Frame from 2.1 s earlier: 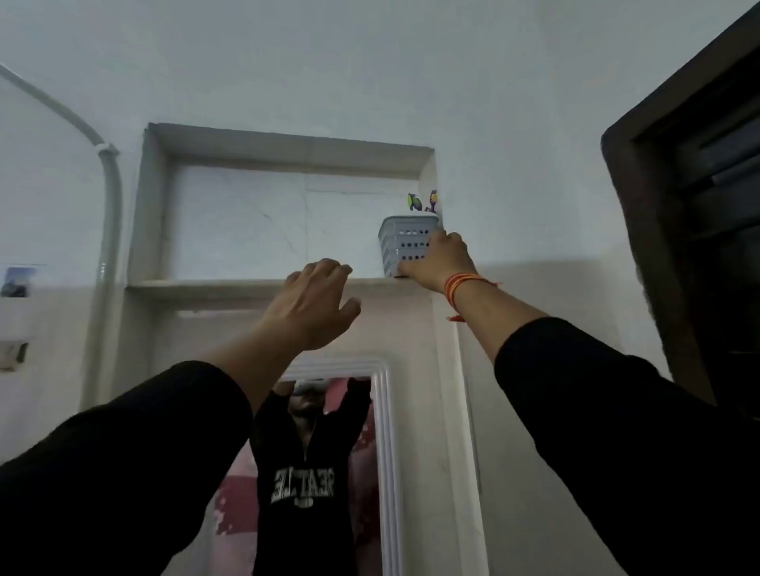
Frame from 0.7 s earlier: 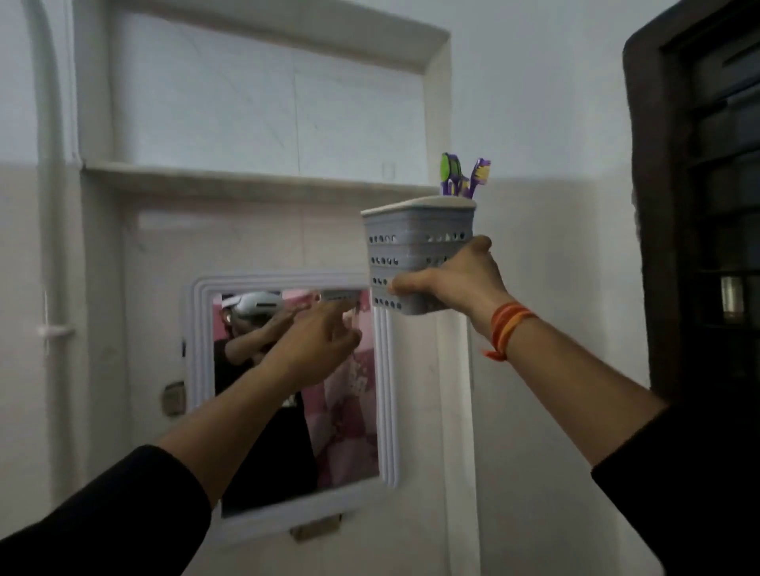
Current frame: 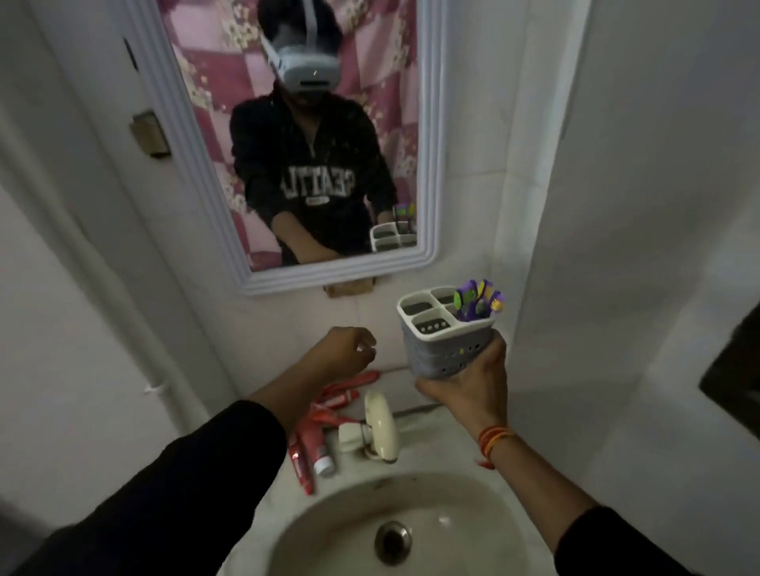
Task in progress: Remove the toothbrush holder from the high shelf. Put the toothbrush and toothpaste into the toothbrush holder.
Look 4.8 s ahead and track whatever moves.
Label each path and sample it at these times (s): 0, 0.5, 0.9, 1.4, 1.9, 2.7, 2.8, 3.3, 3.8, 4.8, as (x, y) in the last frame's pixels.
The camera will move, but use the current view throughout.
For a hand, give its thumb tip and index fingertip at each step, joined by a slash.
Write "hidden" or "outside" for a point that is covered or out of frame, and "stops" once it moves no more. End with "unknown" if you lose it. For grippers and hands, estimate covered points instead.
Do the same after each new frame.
grey perforated toothbrush holder: (446, 333) (431, 400) (426, 412) (424, 416) (427, 420) stops
flattened red toothpaste tube: (354, 381) (363, 376) (366, 375) (374, 353) (414, 380) (439, 379) stops
red toothpaste tube: hidden hidden hidden hidden hidden (370, 383) (374, 390) (422, 353) (432, 389) (432, 389)
red toothpaste tube: (332, 418) (332, 418) (332, 418) (332, 418) (332, 418) (332, 418) (332, 418) (332, 418) (332, 418) (398, 362)
left hand: (370, 353)/(372, 348) (349, 398)/(352, 393) (358, 396)/(368, 375) (410, 377)/(417, 357) (436, 383)/(423, 373) (357, 394)/(371, 375) (365, 391)/(366, 380) (423, 339)/(421, 326) (376, 377)/(381, 375) (397, 341)/(405, 338)
right hand: (414, 383)/(476, 338) (402, 447)/(455, 399) (394, 454)/(447, 412) (395, 464)/(447, 413) (401, 464)/(449, 414) (406, 467)/(448, 416) stops

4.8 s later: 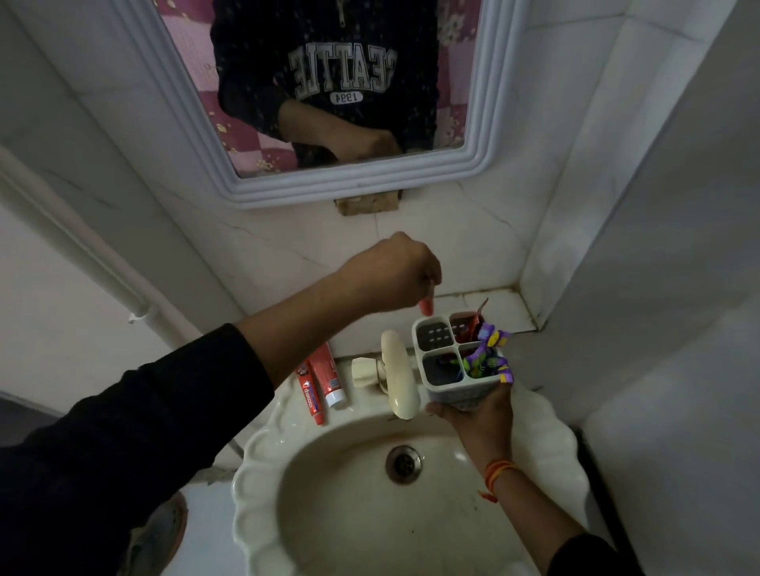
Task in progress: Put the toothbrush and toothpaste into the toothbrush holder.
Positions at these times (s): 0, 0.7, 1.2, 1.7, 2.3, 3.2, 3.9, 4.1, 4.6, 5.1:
red toothpaste tube: (426, 298) (436, 340) (436, 340) (436, 340) (436, 340) hidden hidden hidden hidden hidden
red tube with white cap: (327, 375) (327, 375) (327, 375) (335, 354) (420, 292) (433, 335) stops
small red toothpaste tube: (310, 392) (310, 392) (310, 392) (310, 392) (310, 392) (310, 396) (427, 316) (442, 365) (432, 374) (432, 374)
long red toothpaste tube: (313, 315) (313, 315) (313, 315) (313, 315) (313, 315) (313, 315) (313, 315) (313, 315) (322, 318) (328, 320)
left hand: (427, 275)/(438, 271) (429, 314)/(426, 316) (320, 363)/(331, 339) (324, 336)/(336, 318) (418, 274)/(420, 259) (311, 367)/(303, 345) (428, 289)/(429, 273) (438, 343)/(449, 343) (370, 310)/(376, 305) (315, 335)/(346, 304)
right hand: (425, 411)/(482, 357) (426, 411)/(480, 361) (428, 411)/(478, 364) (429, 411)/(478, 365) (423, 410)/(481, 363) (426, 411)/(479, 364) (428, 413)/(473, 363) (429, 412)/(476, 362) (436, 413)/(478, 366) (431, 411)/(469, 368)

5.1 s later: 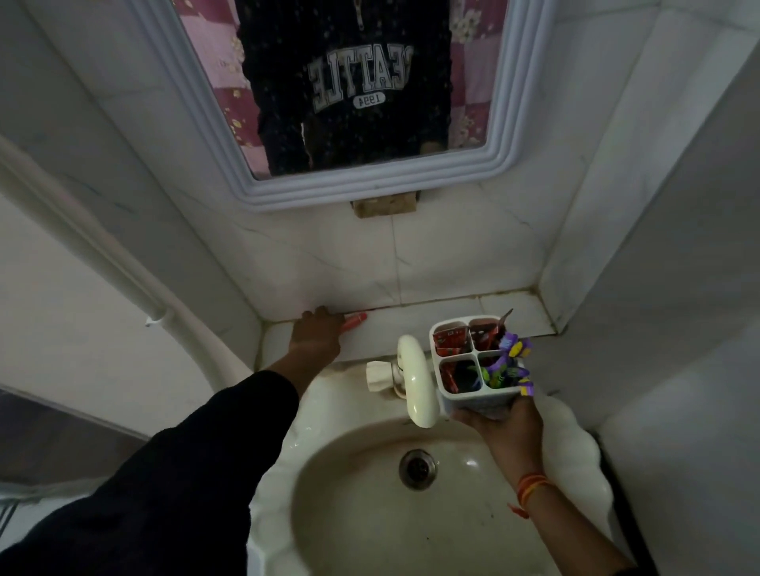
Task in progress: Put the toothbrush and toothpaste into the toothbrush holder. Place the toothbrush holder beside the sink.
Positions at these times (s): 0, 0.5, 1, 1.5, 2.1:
grey perforated toothbrush holder: (477, 365) (478, 366) (479, 371) (481, 373) (505, 310)
long red toothpaste tube: (344, 323) (399, 281) (466, 371) (456, 369) (456, 369)
left hand: (331, 338)/(362, 307) (401, 265)/(394, 259) (466, 361)/(473, 350) (454, 324)/(441, 342) (485, 257)/(476, 278)
right hand: (451, 417)/(489, 374) (460, 404)/(484, 378) (452, 420)/(491, 371) (460, 421)/(491, 371) (497, 353)/(521, 312)

